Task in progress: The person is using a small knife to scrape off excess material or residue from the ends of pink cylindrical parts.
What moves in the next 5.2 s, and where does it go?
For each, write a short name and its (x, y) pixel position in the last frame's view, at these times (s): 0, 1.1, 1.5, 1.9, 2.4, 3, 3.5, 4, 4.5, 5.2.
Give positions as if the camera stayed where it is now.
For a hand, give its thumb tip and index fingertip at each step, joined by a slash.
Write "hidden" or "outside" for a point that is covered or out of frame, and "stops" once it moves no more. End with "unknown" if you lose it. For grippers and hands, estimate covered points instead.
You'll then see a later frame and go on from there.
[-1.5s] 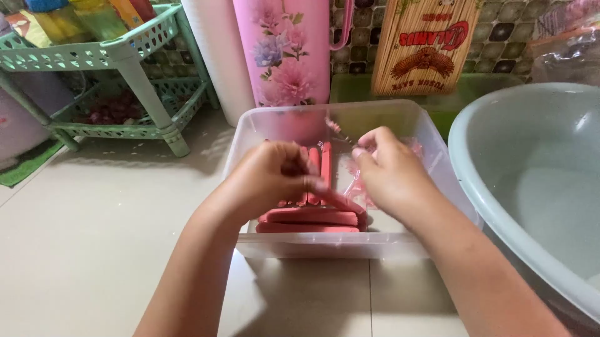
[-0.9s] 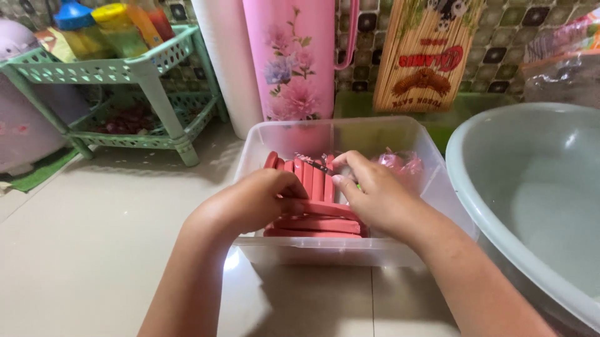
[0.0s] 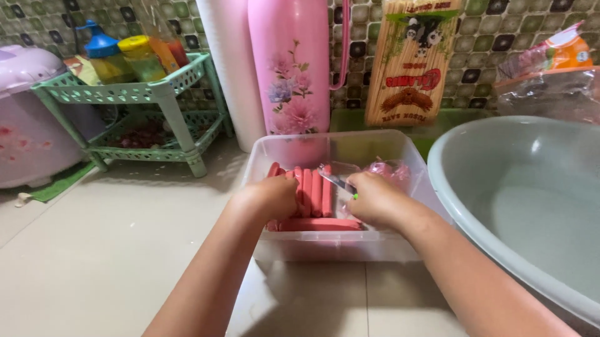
small knife with green handle: (347, 188) (368, 184) (367, 181) (368, 181) (368, 184) (364, 187) (367, 188) (354, 174) (356, 182) (355, 184)
pink sausage: hidden hidden hidden hidden hidden hidden (300, 181) (312, 188) (288, 183) (285, 190)
left hand: (293, 218)/(294, 201) (309, 208)/(317, 197) (314, 212)/(317, 203) (312, 212)/(314, 210) (308, 193)/(304, 195) (293, 189)/(290, 180) (291, 191)/(289, 179) (319, 173)/(314, 166) (304, 158)/(312, 156) (303, 163)/(310, 160)
right hand: (349, 208)/(347, 199) (368, 198)/(366, 179) (366, 197)/(364, 178) (367, 193)/(364, 173) (369, 196)/(366, 175) (364, 204)/(360, 182) (367, 204)/(365, 180) (354, 183)/(334, 160) (356, 191)/(332, 170) (353, 190)/(328, 174)

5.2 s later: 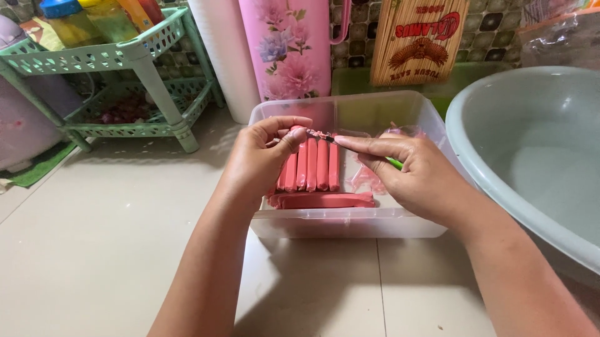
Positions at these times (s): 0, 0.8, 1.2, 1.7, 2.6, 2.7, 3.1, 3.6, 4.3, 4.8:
pink sausage: (285, 161) (285, 167) (300, 169) (287, 153) (281, 155) (281, 155) (285, 161) (291, 166) (293, 166) (288, 159)
left hand: (305, 130)/(312, 126) (310, 138)/(314, 131) (331, 153)/(329, 152) (303, 126)/(305, 114) (297, 123)/(300, 111) (296, 123)/(300, 110) (301, 128)/(308, 119) (313, 133)/(320, 129) (310, 133)/(320, 131) (310, 138)/(304, 124)

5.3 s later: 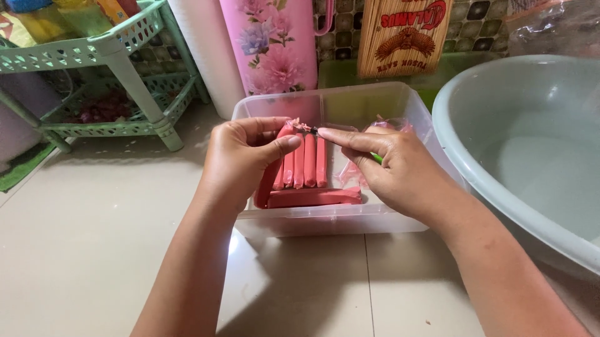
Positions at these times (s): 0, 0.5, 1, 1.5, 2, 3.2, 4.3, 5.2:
small knife with green handle: (351, 144) (349, 138) (359, 153) (349, 151) (346, 155) (356, 150) (368, 145) (401, 143)
pink sausage: (274, 165) (287, 175) (283, 167) (299, 168) (300, 169) (305, 164) (284, 132) (220, 133)
left hand: (300, 137)/(295, 123) (318, 150)/(319, 148) (302, 139)/(307, 145) (324, 151)/(335, 156) (323, 153)/(322, 142) (336, 164)/(310, 154) (299, 117)/(295, 121) (173, 103)/(198, 114)
right hand: (352, 154)/(320, 131) (348, 147)/(323, 125) (347, 160)/(340, 127) (349, 149)/(330, 148) (347, 153)/(322, 150) (353, 145)/(332, 142) (363, 141)/(347, 131) (394, 134)/(388, 113)

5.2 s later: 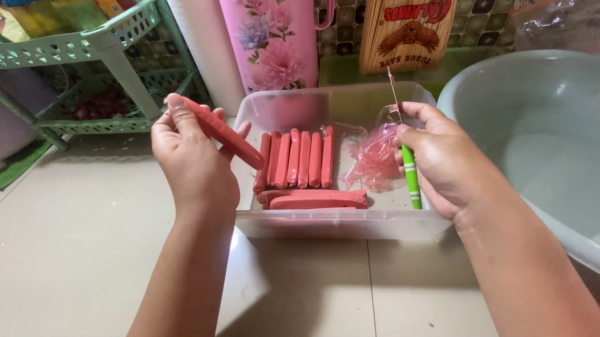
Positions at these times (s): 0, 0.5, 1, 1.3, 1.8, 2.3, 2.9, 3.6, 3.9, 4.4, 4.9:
small knife with green handle: (404, 140) (405, 142) (377, 142) (363, 136) (352, 138) (352, 138) (352, 138) (350, 135) (348, 137) (371, 150) (359, 153)
pink sausage: (217, 131) (252, 141) (265, 138) (276, 132) (276, 135) (275, 133) (277, 132) (280, 130) (282, 138) (292, 141) (310, 161)
left hand: (168, 99)/(194, 112) (238, 96)/(251, 104) (273, 108)/(277, 91) (280, 112)/(278, 95) (287, 114)/(286, 100) (291, 112)/(292, 100) (293, 113)/(299, 108) (295, 116)/(299, 109) (302, 122)/(302, 119) (293, 116)/(308, 111) (327, 140)/(338, 142)
right hand: (397, 131)/(390, 110) (397, 135)/(406, 121) (374, 126)/(355, 123) (359, 136)/(341, 123) (351, 145)/(333, 128) (354, 145)/(335, 129) (354, 142)/(336, 126) (351, 145)/(337, 124) (351, 147)/(336, 127) (364, 137)/(347, 129) (355, 147)/(330, 133)

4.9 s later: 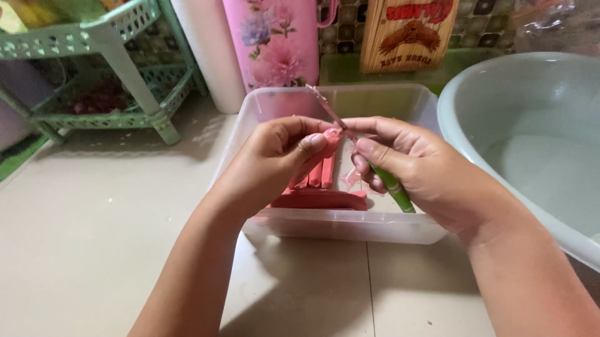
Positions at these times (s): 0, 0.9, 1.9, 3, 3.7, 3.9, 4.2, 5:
small knife with green handle: (362, 150) (362, 152) (364, 151) (396, 144) (404, 147) (402, 147) (400, 149) (356, 145)
pink sausage: (312, 157) (317, 152) (315, 153) (280, 116) (232, 115) (266, 143) (276, 144) (291, 146)
left hand: (330, 136)/(341, 139) (338, 144)/(339, 142) (332, 144)/(324, 136) (242, 88)/(238, 79) (190, 78)/(189, 75) (251, 100)/(253, 90) (279, 120)/(278, 98) (286, 121)/(294, 108)
right hand: (358, 143)/(333, 130) (354, 144)/(327, 137) (358, 149)/(332, 126) (387, 137)/(379, 109) (396, 139)/(393, 110) (397, 142)/(386, 117) (393, 142)/(385, 132) (353, 147)/(338, 119)

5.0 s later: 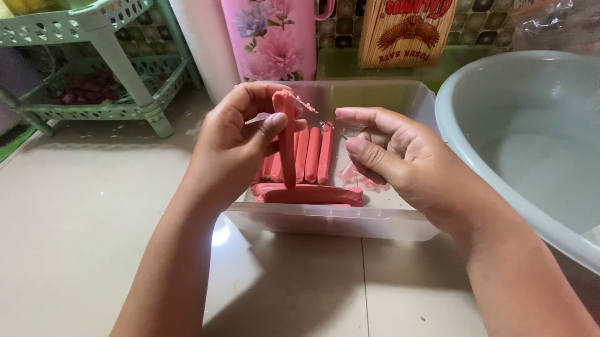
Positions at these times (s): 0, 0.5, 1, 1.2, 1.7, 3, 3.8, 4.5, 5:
small knife with green handle: (352, 140) (349, 143) (349, 139) (352, 135) (363, 129) (402, 134) stops
pink sausage: (286, 140) (285, 144) (295, 152) (298, 149) (309, 135) (220, 96) (215, 101) (225, 127) (198, 128)
left hand: (281, 114)/(290, 101) (301, 128)/(307, 115) (315, 140)/(324, 125) (309, 139)/(321, 127) (303, 128)/(306, 117) (179, 84)/(179, 73) (196, 73)/(195, 72) (211, 71)/(216, 90) (181, 82)/(202, 81)
right hand: (349, 142)/(334, 114) (345, 147)/(323, 113) (348, 140)/(321, 123) (353, 135)/(326, 120) (362, 133)/(341, 112) (394, 120)/(386, 99) (404, 126)/(404, 94) (400, 127)/(406, 105) (401, 127)/(407, 106)

